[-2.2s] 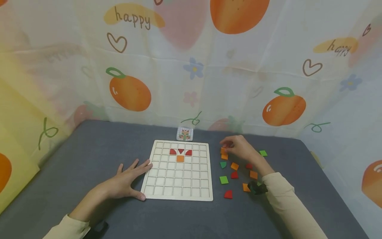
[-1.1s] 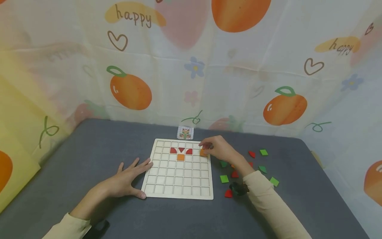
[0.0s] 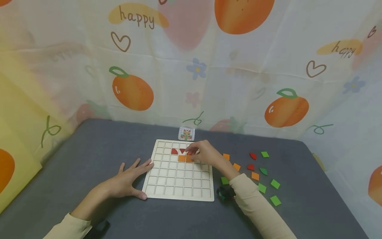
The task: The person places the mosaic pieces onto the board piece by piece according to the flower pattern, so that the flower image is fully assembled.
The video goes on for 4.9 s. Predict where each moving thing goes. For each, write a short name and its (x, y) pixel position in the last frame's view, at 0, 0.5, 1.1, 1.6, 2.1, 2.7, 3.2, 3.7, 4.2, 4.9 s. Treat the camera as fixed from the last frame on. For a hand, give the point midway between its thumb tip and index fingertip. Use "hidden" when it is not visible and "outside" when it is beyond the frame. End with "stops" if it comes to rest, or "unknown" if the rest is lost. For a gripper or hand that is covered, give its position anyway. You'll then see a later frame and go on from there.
orange square tile: (226, 157) (226, 157) (226, 157) (226, 157) (226, 157) (226, 157) (227, 156) (218, 154) (207, 153) (192, 154)
right hand: (184, 155) (184, 155) (184, 156) (192, 153) (213, 151) (222, 156) (222, 153) (213, 151) (202, 150) (188, 151)

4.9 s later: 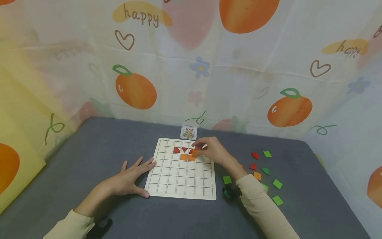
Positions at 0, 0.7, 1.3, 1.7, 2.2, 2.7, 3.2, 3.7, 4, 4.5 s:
orange square tile: (195, 153) (178, 155) stops
right hand: (190, 150) (173, 152) (172, 154) (172, 154) (172, 155) (183, 154) (205, 152) (227, 159) (234, 162) (233, 167)

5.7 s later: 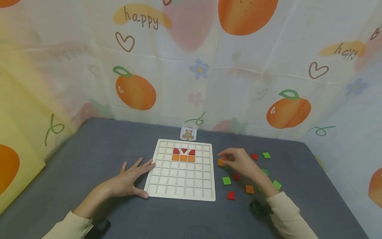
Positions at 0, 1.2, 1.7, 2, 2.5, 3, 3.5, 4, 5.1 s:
orange square tile: (221, 163) (194, 164) (183, 165) stops
right hand: (216, 160) (188, 161) (179, 161) (178, 161) (178, 162) (180, 161) (199, 160) (221, 162) (217, 160)

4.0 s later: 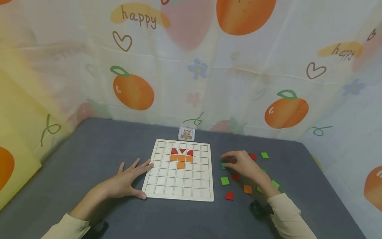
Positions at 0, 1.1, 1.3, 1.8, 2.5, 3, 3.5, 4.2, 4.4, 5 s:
dark green quarter-circle tile: (224, 165) (219, 162) (214, 162) (203, 162) (190, 166) stops
right hand: (219, 163) (215, 160) (211, 159) (199, 159) (186, 161) (183, 161) stops

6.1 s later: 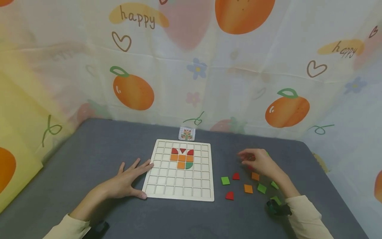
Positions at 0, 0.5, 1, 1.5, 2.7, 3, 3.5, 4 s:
dark green quarter-circle tile: (264, 171) (264, 171) (264, 170) (258, 166) (220, 162) (211, 161) (193, 162) (180, 163)
right hand: (236, 159) (257, 167) (259, 168) (251, 162) (214, 158) (206, 159) (188, 159) (175, 161)

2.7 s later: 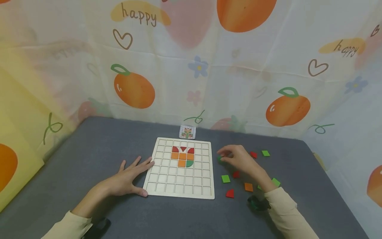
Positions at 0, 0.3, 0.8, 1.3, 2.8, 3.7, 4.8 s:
dark green quarter-circle tile: (221, 160) (211, 159) (193, 160) (181, 162) (174, 163) stops
right hand: (215, 157) (206, 158) (188, 158) (176, 159) (169, 159) (176, 157) (219, 169)

